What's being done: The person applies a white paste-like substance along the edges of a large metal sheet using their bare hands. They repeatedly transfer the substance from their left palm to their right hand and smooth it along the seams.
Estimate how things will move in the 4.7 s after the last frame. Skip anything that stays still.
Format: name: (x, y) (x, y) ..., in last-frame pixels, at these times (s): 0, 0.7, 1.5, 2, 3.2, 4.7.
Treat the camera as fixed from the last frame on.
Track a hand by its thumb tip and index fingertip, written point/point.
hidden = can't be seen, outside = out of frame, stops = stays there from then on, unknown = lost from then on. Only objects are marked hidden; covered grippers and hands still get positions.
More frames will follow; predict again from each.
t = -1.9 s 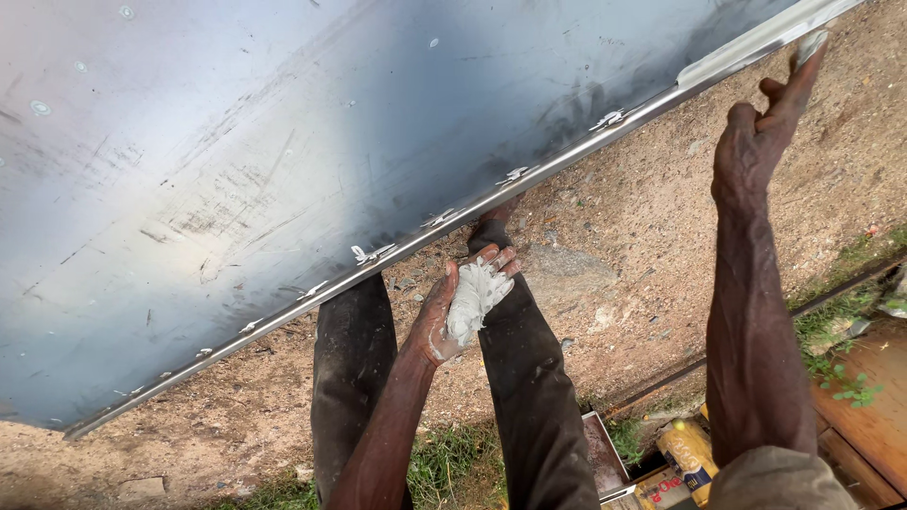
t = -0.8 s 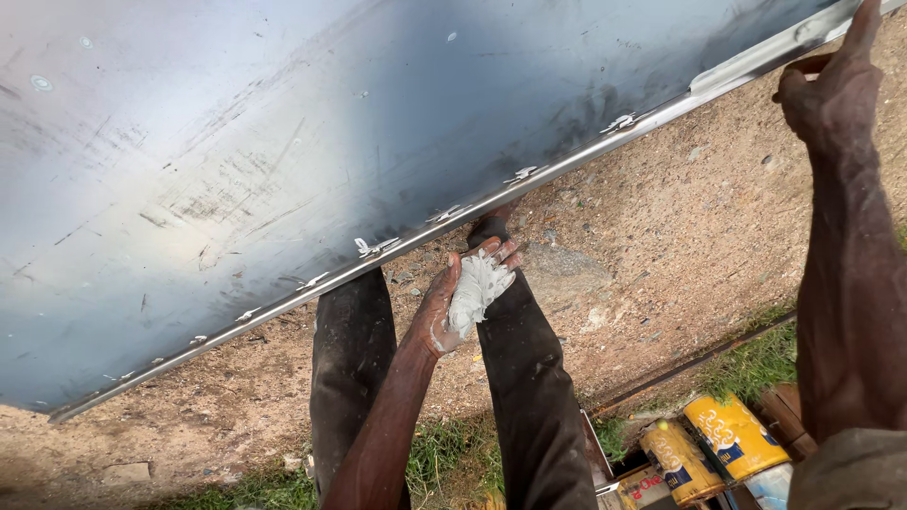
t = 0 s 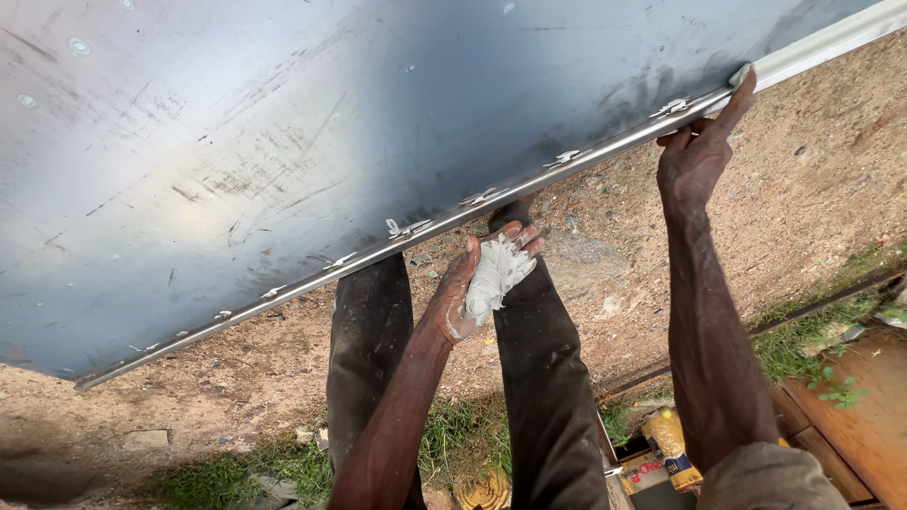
lump of white putty: (495, 276) (483, 272) (495, 286) (507, 306) (405, 342) (403, 339)
left hand: (469, 239)/(519, 228) (449, 238)/(504, 222) (443, 230)/(533, 216) (431, 258)/(530, 228) (364, 307)/(428, 290) (365, 305)/(424, 285)
right hand: (692, 124)/(749, 81) (634, 157)/(668, 111) (566, 383)/(550, 294) (629, 419)/(564, 376) (687, 120)/(716, 73) (592, 157)/(632, 123)

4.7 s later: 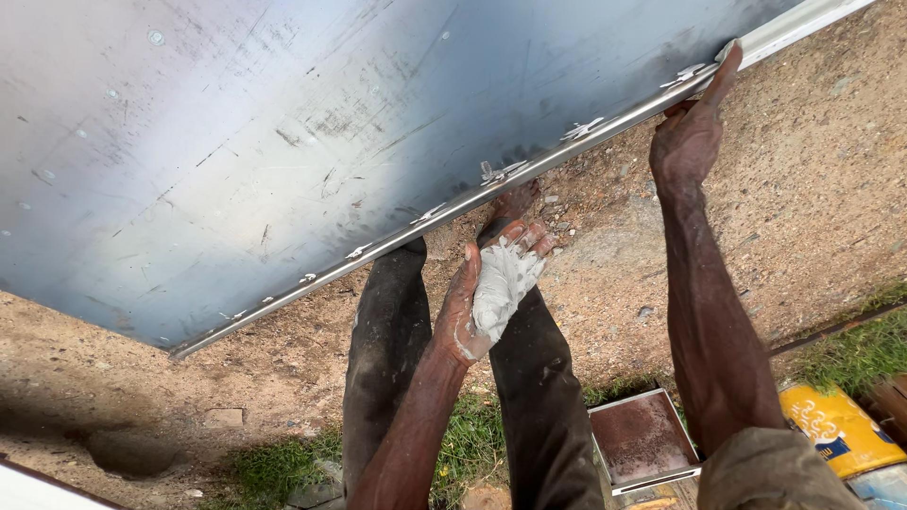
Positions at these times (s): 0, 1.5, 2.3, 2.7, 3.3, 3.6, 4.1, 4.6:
lump of white putty: (503, 285) (529, 304) (430, 355) (399, 339) (406, 334) (406, 332) (397, 331) (393, 333)
left hand: (466, 246)/(523, 229) (478, 255)/(557, 235) (374, 328)/(443, 293) (356, 310)/(414, 288) (364, 306)/(423, 286) (364, 301)/(424, 282) (359, 302)/(417, 283) (353, 303)/(412, 283)
right hand: (687, 104)/(742, 54) (593, 393)/(559, 307) (784, 174)/(761, 122) (782, 113)/(786, 62) (701, 111)/(703, 46) (716, 101)/(759, 45) (657, 120)/(716, 66) (610, 144)/(639, 111)

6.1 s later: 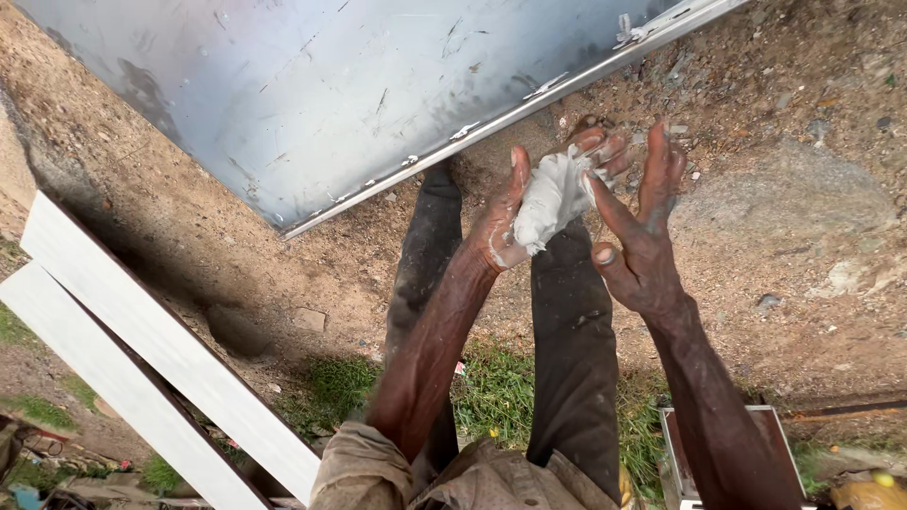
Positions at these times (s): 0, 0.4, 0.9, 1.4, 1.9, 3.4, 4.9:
lump of white putty: (554, 195) (589, 237) (529, 209) (486, 205) (488, 194) (447, 239) (438, 229)
left hand: (512, 149)/(589, 150) (577, 188)/(617, 193) (481, 158)/(563, 160) (428, 155)/(516, 146) (433, 139)/(519, 131) (411, 207)/(471, 201) (401, 198)/(464, 188)
right hand: (604, 248)/(586, 177) (666, 281)/(611, 224) (658, 234)/(580, 210) (614, 250)/(529, 234) (573, 231)/(516, 196) outside (758, 66)/outside

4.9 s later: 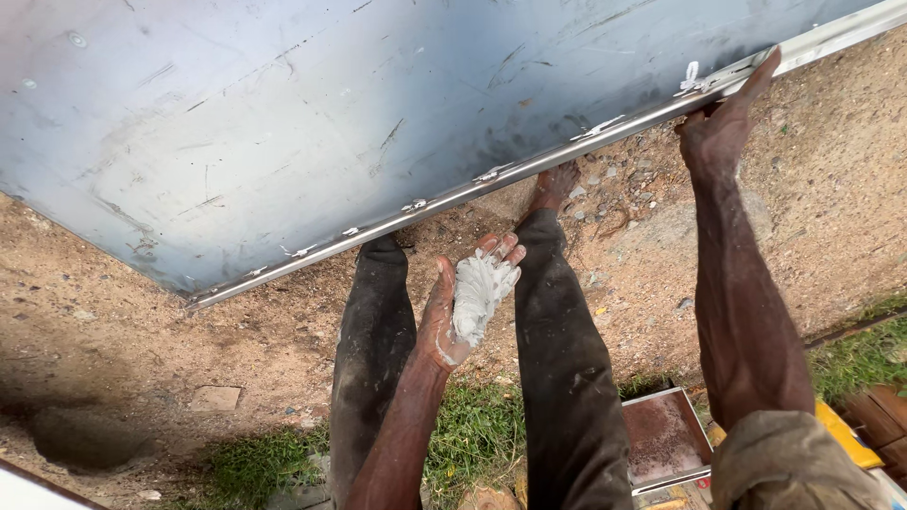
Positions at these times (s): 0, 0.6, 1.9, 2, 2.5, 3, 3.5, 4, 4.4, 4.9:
lump of white putty: (480, 293) (471, 293) (479, 274) (480, 276) (461, 274) (461, 284) (464, 287) (469, 282) (463, 283) (448, 285)
left hand: (435, 260)/(498, 239) (423, 263)/(488, 237) (422, 239)/(490, 213) (425, 240)/(494, 216) (400, 240)/(470, 213) (402, 248)/(470, 227) (407, 251)/(476, 229) (410, 244)/(478, 221) (403, 247)/(472, 221) (388, 249)/(460, 221)
right hand: (712, 113)/(781, 56) (641, 144)/(688, 96) (539, 325)/(515, 269) (533, 327)/(504, 270) (694, 267)/(637, 224) (847, 119)/(843, 72) (784, 95)/(817, 47) (790, 97)/(838, 35) (707, 115)/(783, 52) (636, 151)/(674, 107)

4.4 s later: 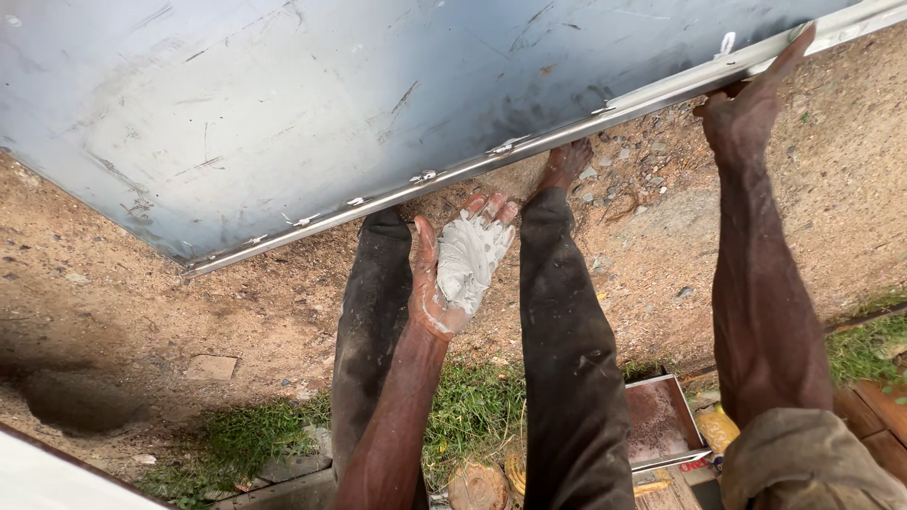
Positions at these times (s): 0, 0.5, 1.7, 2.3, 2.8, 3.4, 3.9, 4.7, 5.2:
lump of white putty: (472, 259) (457, 260) (399, 275) (427, 327) (226, 424) (187, 374) (202, 362) (191, 363) (188, 365)
left hand: (412, 219)/(483, 195) (396, 220)/(472, 194) (309, 229)/(420, 187) (334, 287)/(445, 246) (115, 415)/(231, 338) (112, 344)/(218, 317) (132, 329)/(229, 309) (119, 329)/(223, 305) (115, 333)/(221, 308)
right hand: (728, 98)/(817, 32) (653, 132)/(697, 86) (512, 314)/(515, 240) (588, 448)/(520, 432) (694, 221)/(667, 161) (720, 144)/(728, 106) (642, 141)/(665, 91) (620, 138)/(675, 95) (569, 160)/(598, 126)

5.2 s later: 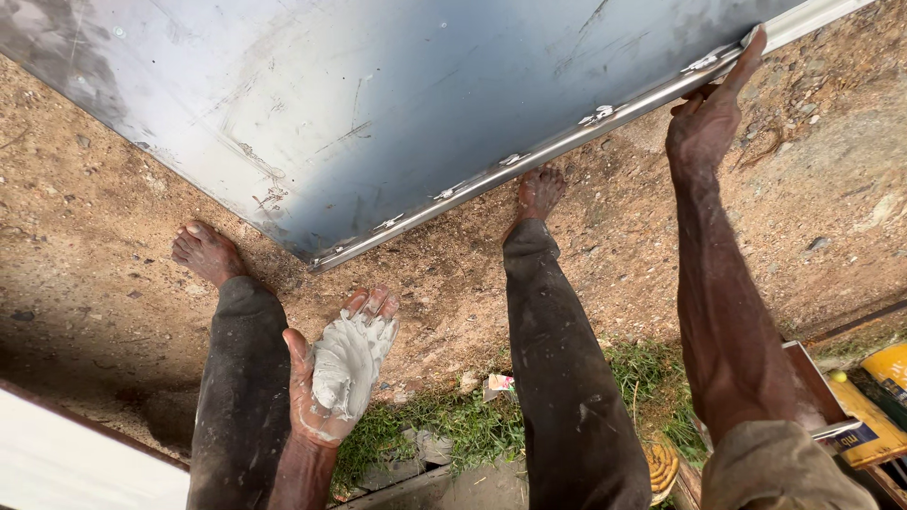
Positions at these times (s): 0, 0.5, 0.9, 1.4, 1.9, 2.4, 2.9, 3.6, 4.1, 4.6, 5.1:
lump of white putty: (350, 363) (350, 364) (353, 360) (373, 337) (372, 368) (358, 356) (339, 359) (354, 355) (352, 354) (348, 356) (342, 364)
left hand: (279, 332)/(367, 298) (278, 335)/(365, 301) (286, 328)/(369, 293) (303, 307)/(381, 271) (314, 341)/(402, 299) (284, 330)/(382, 288) (268, 334)/(360, 294) (289, 322)/(373, 294) (285, 325)/(371, 294) (279, 331)/(368, 294) (268, 340)/(363, 300)
right hand: (706, 96)/(762, 41) (667, 121)/(703, 67) (636, 141)/(661, 79) (459, 365)/(441, 303) (393, 391)/(369, 325) (616, 295)/(543, 272) outside/(895, 42) (822, 35)/outside (847, 48)/(863, 22) (754, 75)/(821, 24) (672, 108)/(711, 70)

